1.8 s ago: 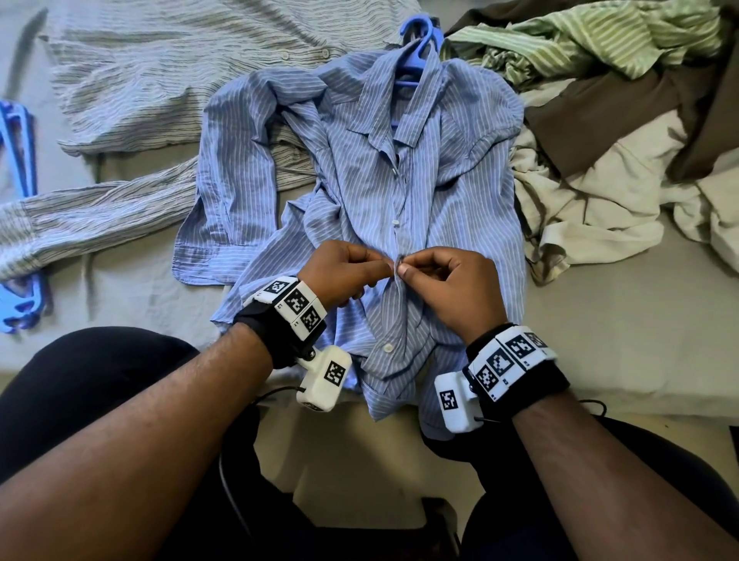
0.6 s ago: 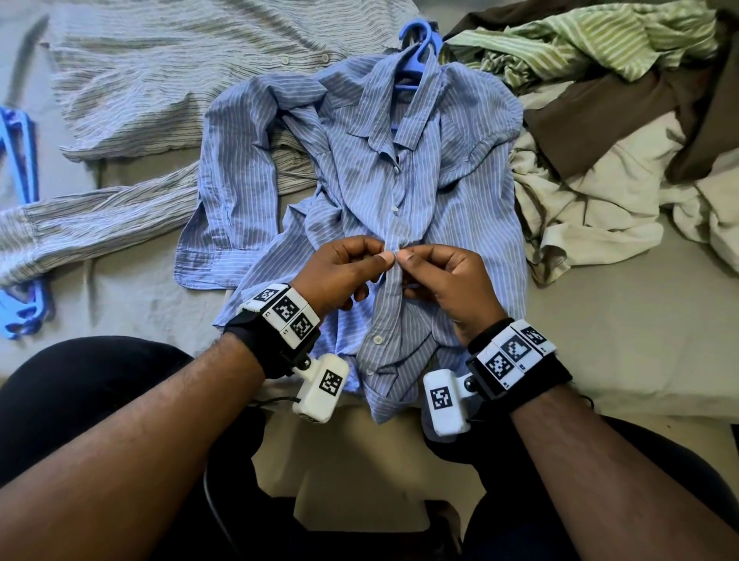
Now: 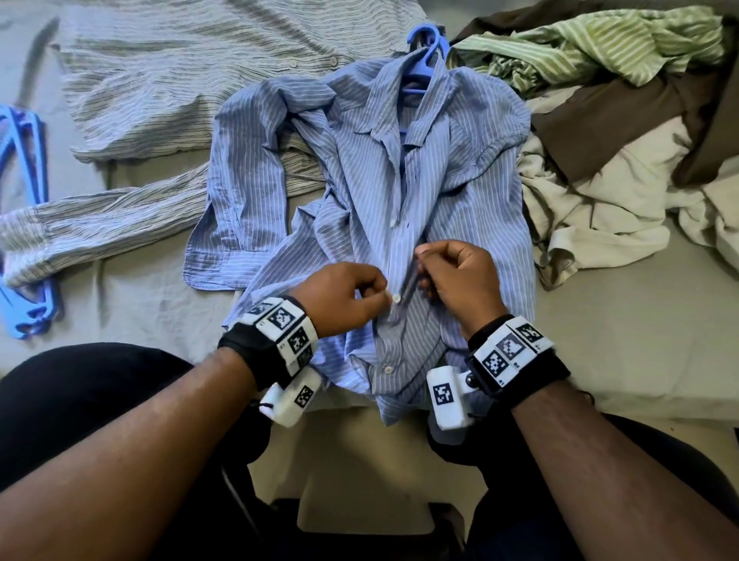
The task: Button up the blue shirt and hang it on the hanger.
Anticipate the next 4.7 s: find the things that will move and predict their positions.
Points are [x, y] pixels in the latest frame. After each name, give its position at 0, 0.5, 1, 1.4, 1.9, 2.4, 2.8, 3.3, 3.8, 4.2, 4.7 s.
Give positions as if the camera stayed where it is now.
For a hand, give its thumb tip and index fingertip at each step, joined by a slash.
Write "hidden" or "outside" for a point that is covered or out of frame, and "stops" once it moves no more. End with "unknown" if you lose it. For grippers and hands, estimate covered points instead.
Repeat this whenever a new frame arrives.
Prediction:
blue striped shirt: [381, 220] [382, 240] [380, 240] [386, 236] [384, 229] [383, 228] [382, 229] [382, 231] [364, 256] stops
blue plastic hanger: [420, 71] [423, 104] [421, 104] [424, 102] [419, 112] [419, 112] [419, 112] [422, 110] [411, 229] stops
left hand: [387, 293]/[375, 301] [398, 378]/[386, 379] [401, 297]/[392, 295] [406, 291]/[399, 297] [408, 276]/[398, 281] [403, 271]/[403, 275] [403, 266]/[400, 273] [409, 303]/[403, 306] [404, 321]/[381, 342] [394, 295]/[394, 283] [409, 295]/[403, 298]
right hand: [423, 247]/[419, 257] [408, 324]/[428, 326] [419, 309]/[431, 321] [422, 304]/[430, 305] [413, 279]/[420, 280] [414, 271]/[417, 270] [415, 270]/[418, 267] [419, 266]/[425, 265] [411, 314]/[420, 309] [424, 294]/[434, 304] [431, 296]/[432, 304]

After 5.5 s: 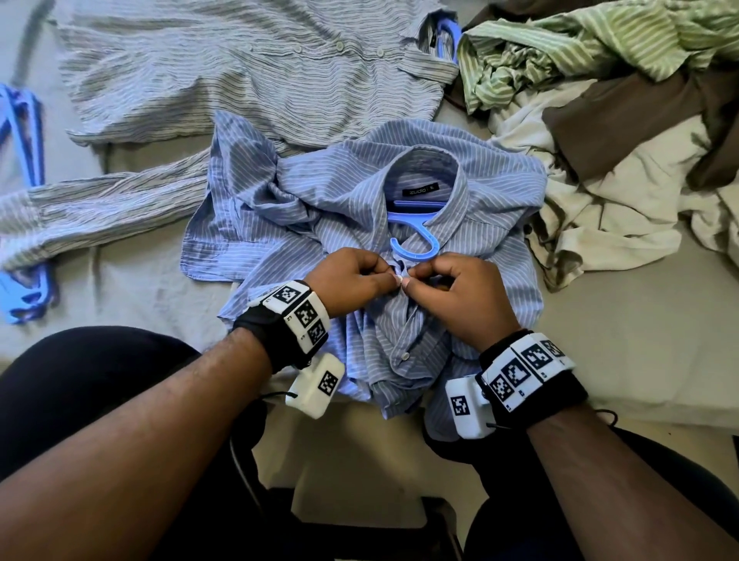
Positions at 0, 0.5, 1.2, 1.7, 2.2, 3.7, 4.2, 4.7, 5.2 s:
blue striped shirt: [364, 237] [366, 235] [363, 234] [362, 248] [373, 252] [374, 239] [369, 235] stops
left hand: [396, 280]/[393, 286] [395, 271]/[394, 280] [386, 267]/[385, 273] [384, 316]/[386, 317] [367, 280]/[366, 242] [387, 260]/[376, 266] [386, 254]/[387, 264] [381, 261]/[380, 266] [382, 251]/[378, 261]
right hand: [406, 281]/[412, 279] [406, 280]/[412, 274] [400, 277]/[405, 273] [389, 292]/[413, 282] [405, 281]/[417, 290] [403, 262]/[405, 257] [394, 263]/[400, 259] [393, 266]/[395, 262] [393, 267]/[399, 266]

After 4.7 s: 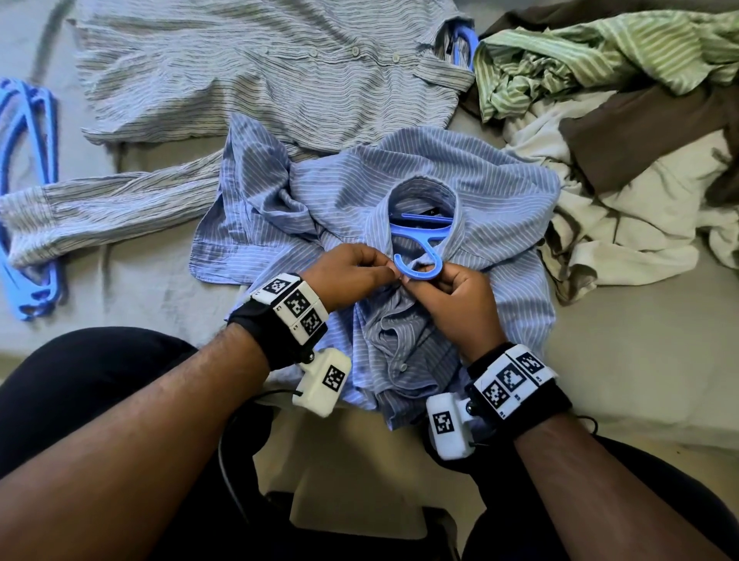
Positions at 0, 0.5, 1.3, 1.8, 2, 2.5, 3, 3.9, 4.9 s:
blue striped shirt: [381, 243] [380, 242] [380, 234] [372, 219] [373, 217] [375, 215] [372, 201] [381, 198] [379, 192]
blue plastic hanger: [419, 235] [418, 228] [417, 222] [413, 213] [415, 210] [416, 209] [419, 205] [420, 192] [416, 184]
left hand: [391, 270]/[390, 275] [392, 260]/[388, 269] [392, 253]/[389, 263] [389, 242]/[392, 249] [388, 237]/[393, 242] [383, 241]/[388, 243] [393, 241]/[396, 251] [386, 223]/[393, 221] [394, 217]/[391, 218]
right hand: [404, 275]/[406, 271] [404, 276]/[410, 276] [405, 269]/[409, 260] [401, 261]/[406, 251] [399, 254]/[405, 244] [394, 249]/[399, 240] [401, 244]/[400, 235] [400, 231]/[410, 228] [409, 227]/[413, 223]

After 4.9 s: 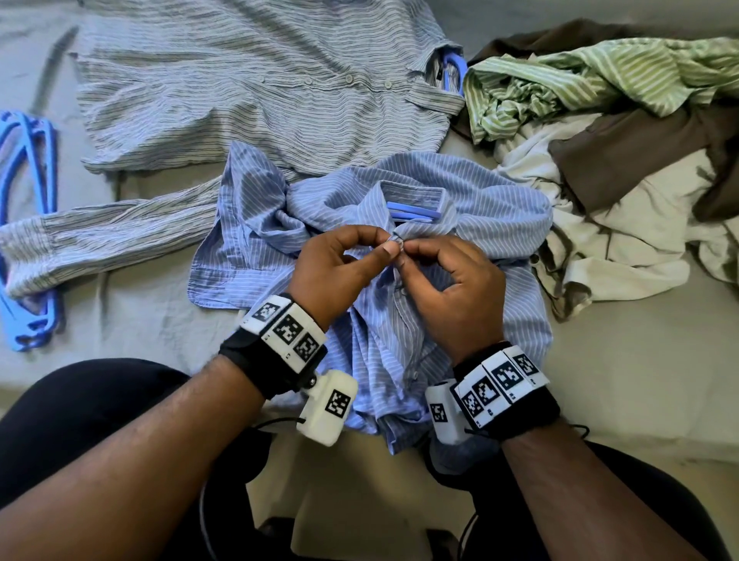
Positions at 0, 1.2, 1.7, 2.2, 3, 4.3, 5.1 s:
blue striped shirt: [375, 220] [382, 241] [393, 310] hidden hidden hidden hidden
blue plastic hanger: [411, 212] [414, 226] [438, 169] hidden hidden hidden hidden
left hand: [390, 243]/[387, 244] [401, 278]/[400, 282] [345, 322]/[354, 321] unknown
right hand: [405, 253]/[409, 249] [440, 242]/[458, 204] [475, 146]/[488, 161] unknown

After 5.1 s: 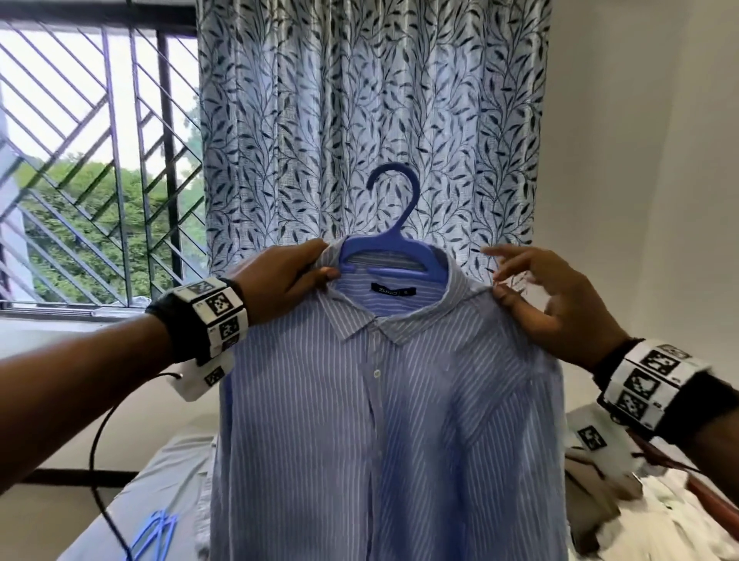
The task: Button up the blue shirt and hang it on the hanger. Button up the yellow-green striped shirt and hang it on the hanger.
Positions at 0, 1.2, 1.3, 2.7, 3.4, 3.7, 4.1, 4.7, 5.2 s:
blue striped shirt: [387, 416] [88, 411] [107, 415] [281, 488] stops
blue plastic hanger: [390, 243] [156, 221] [197, 238] [385, 463] stops
yellow-green striped shirt: [444, 461] [444, 461] [444, 461] [444, 461] [449, 457] [448, 422] [443, 376] [344, 495] [379, 488]
left hand: [334, 269]/[316, 268] outside/[227, 527] outside [331, 546]/[335, 534] outside outside [422, 398]/[401, 365] [319, 280]/[318, 277] [277, 315]/[251, 318]
right hand: [497, 287]/[496, 274] [203, 246]/[207, 252] [237, 268]/[233, 268] [484, 536]/[489, 533] [457, 484]/[461, 483] [474, 396]/[476, 391] [451, 289]/[448, 280] [476, 360]/[489, 367] [507, 362]/[511, 361]

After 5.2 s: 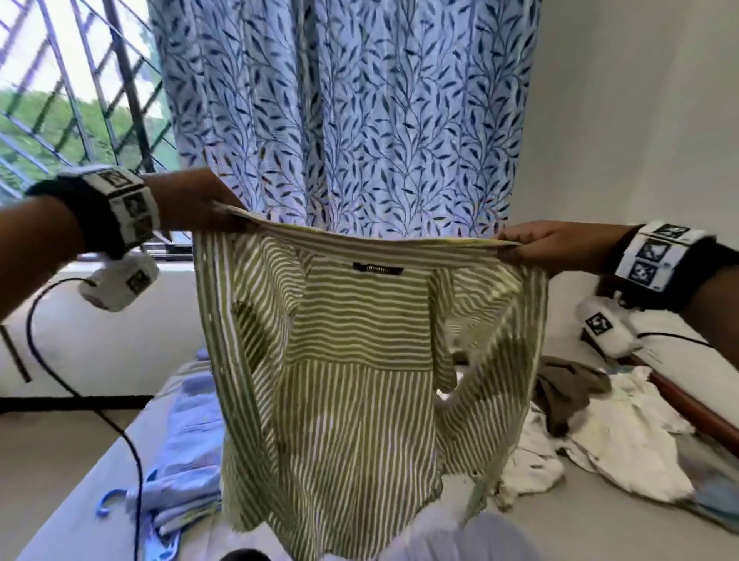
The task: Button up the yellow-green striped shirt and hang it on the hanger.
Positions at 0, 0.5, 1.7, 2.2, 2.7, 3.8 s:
yellow-green striped shirt: [369, 376] [378, 412] [377, 489] [377, 489] [377, 489] [394, 485]
blue plastic hanger: [150, 509] [150, 509] [173, 490] [258, 437] [331, 392] [386, 421]
left hand: [260, 225]/[236, 233] [287, 297]/[253, 313] [172, 544]/outside unknown
right hand: [491, 262]/[496, 265] [463, 316]/[483, 339] [394, 485]/[392, 497] [396, 492]/[392, 498] [429, 428]/[432, 413] [419, 449]/[415, 452]

